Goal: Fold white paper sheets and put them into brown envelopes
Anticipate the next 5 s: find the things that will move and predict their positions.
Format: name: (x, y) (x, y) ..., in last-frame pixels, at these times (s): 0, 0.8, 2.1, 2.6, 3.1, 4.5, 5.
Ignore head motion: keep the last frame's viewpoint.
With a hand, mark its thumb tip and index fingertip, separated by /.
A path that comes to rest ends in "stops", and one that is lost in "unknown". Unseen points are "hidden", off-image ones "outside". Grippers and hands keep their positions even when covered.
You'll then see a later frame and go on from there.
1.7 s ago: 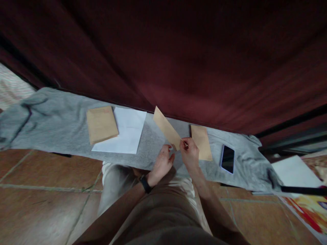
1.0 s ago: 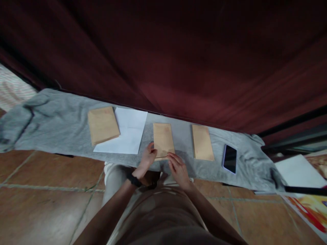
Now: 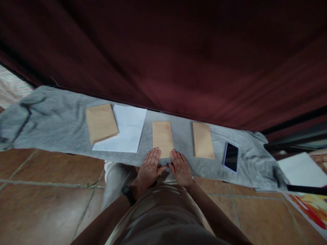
brown envelope: (163, 139) (163, 140) (163, 139) (177, 135) (172, 140) (204, 135) (205, 139)
left hand: (165, 167)/(161, 152) (169, 135)/(171, 128) (159, 155)/(154, 141) (174, 154)/(170, 143) (169, 155)/(166, 140) (176, 157)/(177, 150) (175, 159)/(177, 154)
right hand: (171, 165)/(170, 153) (171, 165)/(171, 154) (172, 159)/(174, 149) (181, 150)/(176, 145) (178, 154)/(177, 155) (209, 151)/(209, 153) (213, 154)/(213, 156)

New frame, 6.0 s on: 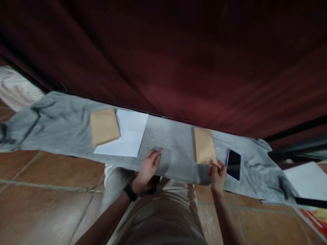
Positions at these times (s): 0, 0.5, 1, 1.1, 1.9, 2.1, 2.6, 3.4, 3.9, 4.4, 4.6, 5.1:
white paper sheet: (126, 134) (126, 134) (124, 132) (125, 132) (144, 137) (157, 143) (169, 146) stops
left hand: (158, 156)/(161, 153) (139, 152)/(133, 145) (131, 147)/(131, 147) (129, 145)/(130, 146) (154, 157)/(157, 155) (166, 165)/(170, 161) (158, 157)/(158, 149) (172, 142)/(171, 134) (164, 135)/(163, 128) (159, 137)/(158, 130) (156, 150)/(157, 142) (151, 170)/(157, 161)
right hand: (213, 163)/(217, 161) (171, 162)/(167, 159) (169, 163)/(164, 159) (169, 163)/(164, 159) (173, 157)/(169, 154) (178, 154)/(172, 151) (182, 152)/(182, 147) (171, 158)/(171, 148) (172, 148)/(171, 141) (175, 140)/(178, 133) (176, 147)/(178, 140) (175, 170)/(175, 158)

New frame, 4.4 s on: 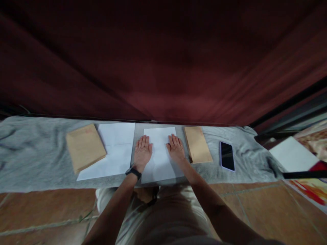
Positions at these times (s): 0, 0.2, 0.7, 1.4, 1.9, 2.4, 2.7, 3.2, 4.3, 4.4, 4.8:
left hand: (150, 146)/(148, 138) (150, 160)/(149, 151) (148, 183)/(153, 171) (145, 184)/(151, 180) (140, 169)/(141, 166) (142, 159)/(141, 155) (142, 159)/(140, 152) (143, 158)/(142, 150) (154, 148)/(150, 140) stops
right hand: (168, 145)/(169, 137) (170, 152)/(170, 144) (173, 177)/(171, 164) (181, 178)/(174, 169) (179, 163)/(177, 166) (178, 153)/(177, 149) (178, 153)/(177, 146) (160, 155)/(159, 147) (167, 147)/(170, 139) (161, 146)/(163, 139) (161, 148)/(164, 140)

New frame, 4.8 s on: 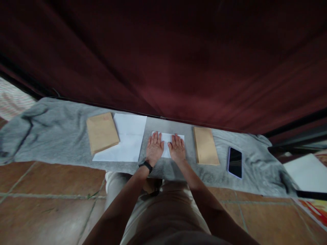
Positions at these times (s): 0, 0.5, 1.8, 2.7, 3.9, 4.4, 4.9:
left hand: (162, 142)/(160, 134) (158, 144)/(154, 136) (166, 150)/(167, 142) (154, 145)/(154, 142) (158, 166)/(166, 161) (158, 167)/(166, 161) (170, 158)/(172, 149)
right hand: (170, 144)/(173, 136) (179, 148)/(184, 140) (170, 147)/(172, 139) (179, 149)/(182, 141) (163, 151)/(159, 145) (167, 149)/(168, 140) (173, 167)/(170, 157)

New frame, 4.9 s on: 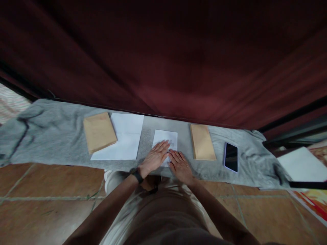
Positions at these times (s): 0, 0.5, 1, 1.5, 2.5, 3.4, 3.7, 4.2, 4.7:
left hand: (167, 155)/(169, 146) (158, 152)/(157, 142) (155, 166)/(162, 156) (154, 165)/(162, 158) (150, 163)/(157, 159) (150, 159)/(157, 157) (149, 163)/(160, 160) (152, 165)/(159, 161) (153, 150)/(150, 141)
right hand: (170, 164)/(167, 154) (169, 167)/(167, 157) (169, 169)/(167, 159) (168, 169)/(166, 159) (177, 165)/(170, 158) (177, 160)/(171, 158) (180, 163)/(172, 159) (178, 161)/(172, 159) (176, 150)/(176, 144)

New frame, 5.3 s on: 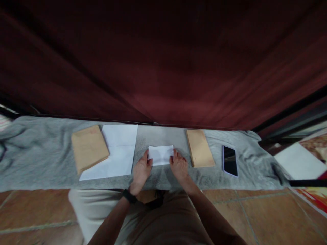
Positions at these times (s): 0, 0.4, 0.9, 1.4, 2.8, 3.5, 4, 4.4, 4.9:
white paper sheet: (161, 155) (161, 155) (160, 155) (161, 154) (160, 155) (163, 145) (162, 155) stops
left hand: (150, 160)/(148, 151) (150, 159)/(148, 151) (149, 160)/(147, 151) (163, 158)/(161, 148) (151, 159)/(150, 150) (148, 148)/(148, 145) unknown
right hand: (172, 157)/(173, 149) (159, 159)/(158, 150) (164, 159)/(167, 149) (168, 159)/(169, 149) (169, 157)/(171, 147) (168, 152)/(163, 148) (177, 156)/(176, 153) (165, 160)/(162, 152) (164, 163)/(162, 151)

